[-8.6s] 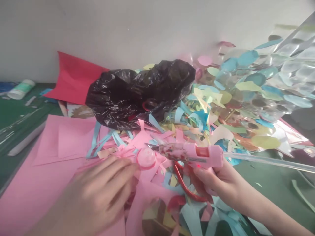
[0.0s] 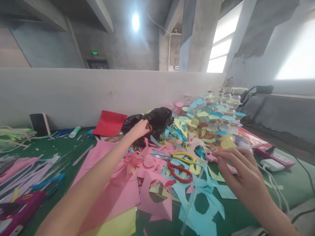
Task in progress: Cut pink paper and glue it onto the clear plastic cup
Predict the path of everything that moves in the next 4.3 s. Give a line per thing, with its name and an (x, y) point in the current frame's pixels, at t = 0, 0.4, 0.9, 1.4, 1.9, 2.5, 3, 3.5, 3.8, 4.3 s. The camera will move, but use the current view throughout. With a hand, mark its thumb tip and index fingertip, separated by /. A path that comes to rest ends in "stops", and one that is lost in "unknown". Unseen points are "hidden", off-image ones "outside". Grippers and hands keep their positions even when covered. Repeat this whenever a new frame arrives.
small clear plastic cup: (149, 128) (152, 140) (150, 151) (149, 153) (148, 156) (148, 156) (147, 156) (146, 156) (147, 155) (150, 160)
left hand: (150, 129)/(149, 126) (152, 143)/(150, 134) (147, 150)/(150, 145) (146, 152)/(149, 147) (146, 154)/(149, 149) (144, 156)/(147, 149) (144, 157)/(148, 148) (143, 157)/(148, 148) (143, 156)/(148, 148) (106, 142)/(107, 140)
right hand: (218, 159)/(212, 157) (160, 137)/(158, 143) (151, 143)/(156, 151) (150, 145)/(153, 153) (149, 148)/(154, 156) (149, 149)/(154, 156) (150, 149)/(153, 156) (149, 149)/(152, 155) (149, 149)/(152, 155) (153, 146)/(156, 154)

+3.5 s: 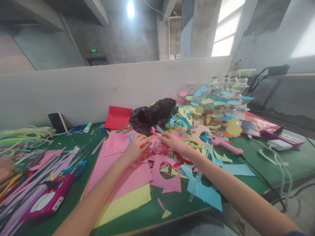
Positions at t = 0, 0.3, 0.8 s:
left hand: (151, 143)/(155, 136) (151, 142)/(155, 136) (117, 133)/(117, 131)

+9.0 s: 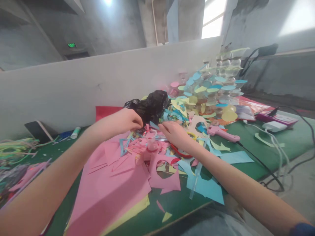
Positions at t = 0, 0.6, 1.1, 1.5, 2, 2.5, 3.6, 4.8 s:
small pink paper sheet: (114, 151) (114, 151) (114, 151) (114, 148) (103, 142) (133, 148) (138, 140) (147, 142)
left hand: (138, 127)/(140, 129) (150, 132)/(151, 137) (147, 126)/(151, 130) (115, 136)/(118, 132) (100, 134)/(101, 128) (130, 137)/(124, 132) (141, 144)/(140, 141) (137, 144)/(141, 138)
right hand: (161, 125)/(167, 134) (161, 125)/(166, 134) (161, 125)/(167, 134) (161, 125)/(168, 134) (161, 125)/(163, 132) (150, 141)/(144, 134) (149, 137)/(150, 138) unknown

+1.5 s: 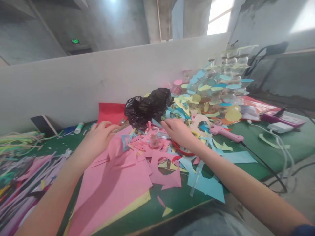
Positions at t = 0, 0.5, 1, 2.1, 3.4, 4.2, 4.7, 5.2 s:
small pink paper sheet: (117, 143) (106, 137) (136, 143) (141, 135) (150, 137) (147, 146) (146, 152) (147, 153)
left hand: (117, 131)/(121, 128) (103, 129)/(104, 123) (132, 133)/(127, 127) (144, 140)/(142, 137) (140, 140)/(143, 134) (149, 142)/(147, 143) stops
right hand: (164, 122)/(170, 131) (164, 122)/(165, 129) (152, 137)/(146, 130) (151, 133)/(153, 134) unknown

